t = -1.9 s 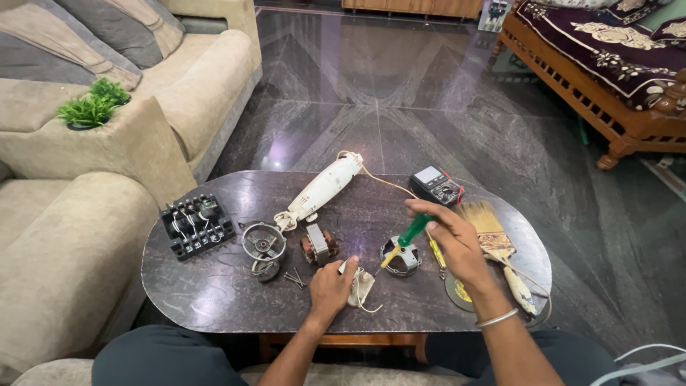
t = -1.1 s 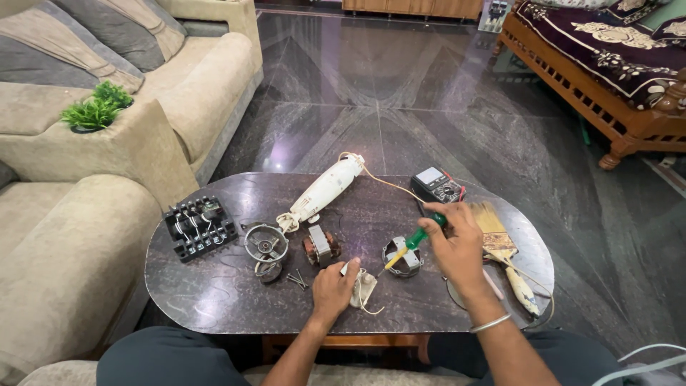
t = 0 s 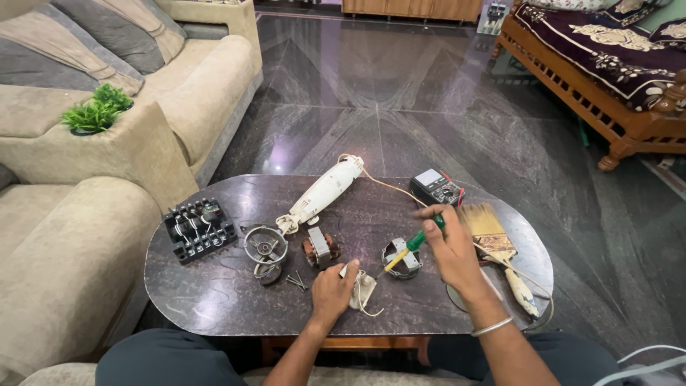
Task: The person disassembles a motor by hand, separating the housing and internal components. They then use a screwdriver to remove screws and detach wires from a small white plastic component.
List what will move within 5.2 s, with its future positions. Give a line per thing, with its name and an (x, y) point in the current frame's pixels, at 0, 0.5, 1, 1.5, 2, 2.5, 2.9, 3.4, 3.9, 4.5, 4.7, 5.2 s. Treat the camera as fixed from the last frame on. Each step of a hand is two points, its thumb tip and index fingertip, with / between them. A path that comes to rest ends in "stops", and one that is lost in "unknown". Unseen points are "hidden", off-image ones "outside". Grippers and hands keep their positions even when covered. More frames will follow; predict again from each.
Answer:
right hand: (427, 221)/(423, 216) (430, 223)/(430, 202) (413, 229)/(425, 205) (420, 226)/(427, 210) (420, 227)/(427, 215) (427, 227)/(423, 207) (427, 228)/(423, 210) (431, 231)/(421, 209) (420, 225)/(425, 212) (424, 230)/(418, 220) (418, 226)/(423, 223) (420, 232)/(429, 211)

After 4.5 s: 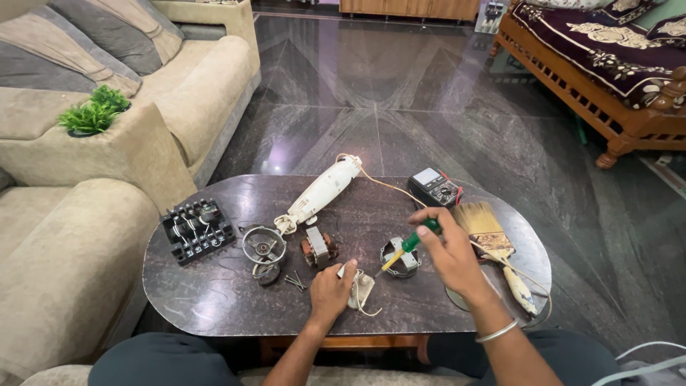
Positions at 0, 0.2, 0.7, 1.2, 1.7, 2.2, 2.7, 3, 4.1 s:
green and yellow screwdriver: (406, 248) (408, 249) (405, 247) (402, 244) (397, 232) (403, 235) (397, 236) (400, 246) (398, 255)
right hand: (422, 230)/(416, 220) (416, 226)/(422, 223) (418, 232)/(427, 211) (411, 236)/(408, 213) (389, 258)/(382, 236) (388, 255)/(384, 237) (378, 277)/(380, 254) (376, 281)/(381, 264) (382, 287)/(381, 274)

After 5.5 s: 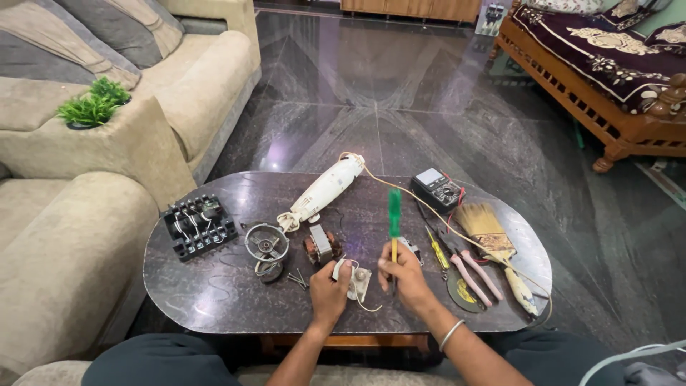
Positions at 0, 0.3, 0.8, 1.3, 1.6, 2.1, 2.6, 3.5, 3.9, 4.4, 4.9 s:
green and yellow screwdriver: (394, 236) (393, 255) (375, 267) (375, 268) (373, 270) (373, 270) (392, 257) (433, 239) (414, 251) (404, 249) (400, 251)
right hand: (380, 260)/(385, 259) (373, 265)/(385, 268) (369, 274)/(377, 270) (371, 276)/(380, 274) (373, 278)/(370, 264) (378, 276)/(375, 268) (389, 267)/(393, 263) (442, 216)/(431, 229) (418, 229)/(414, 252) (409, 228)/(405, 250) (403, 230)/(400, 253)

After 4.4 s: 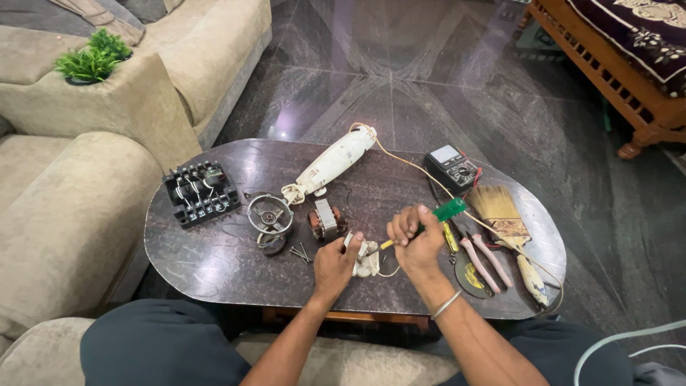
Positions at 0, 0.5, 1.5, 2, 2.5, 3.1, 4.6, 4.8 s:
green and yellow screwdriver: (416, 229) (412, 231) (386, 219) (385, 222) (386, 231) (382, 231) (391, 232) (393, 234)
right hand: (423, 207)/(417, 230) (417, 210)/(412, 233) (398, 173)/(398, 200) (396, 187)/(404, 183) (382, 194)/(388, 196) (394, 219)/(386, 206) (403, 217)/(403, 201) (394, 207)/(411, 206)

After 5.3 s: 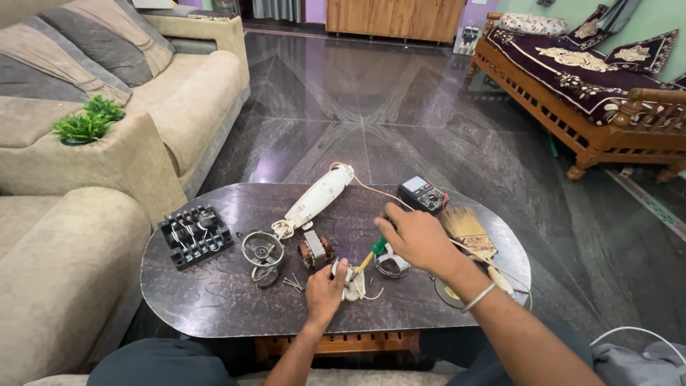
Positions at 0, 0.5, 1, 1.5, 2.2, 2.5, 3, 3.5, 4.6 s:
right hand: (378, 223)/(388, 221) (379, 224)/(387, 211) (378, 223)/(395, 213) (373, 232)/(383, 219) (378, 226)/(381, 220) (377, 229)/(390, 221) (376, 232)/(399, 230) (384, 233)/(389, 219) (390, 246)/(381, 221)

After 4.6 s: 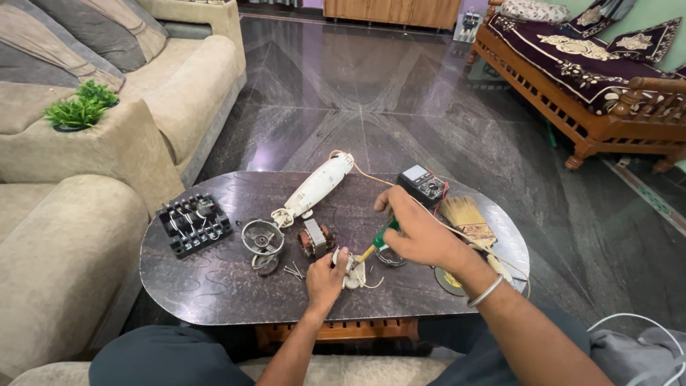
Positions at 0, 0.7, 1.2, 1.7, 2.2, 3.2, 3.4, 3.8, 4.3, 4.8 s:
green and yellow screwdriver: (378, 243) (376, 237) (374, 240) (375, 233) (387, 235) (416, 233) (411, 237) (409, 241) stops
left hand: (346, 250)/(344, 263) (346, 249)/(342, 262) (347, 249)/(341, 263) (342, 248)/(335, 248) (341, 270)/(340, 252) (348, 271)/(347, 259) stops
right hand: (391, 233)/(382, 208) (375, 218)/(396, 215) (372, 219)/(386, 211) (391, 226)/(384, 209) (407, 228)/(403, 213) (438, 225)/(441, 214) (433, 228)/(435, 218) (429, 233)/(431, 223) (425, 235)/(429, 226) (428, 230)/(433, 221)

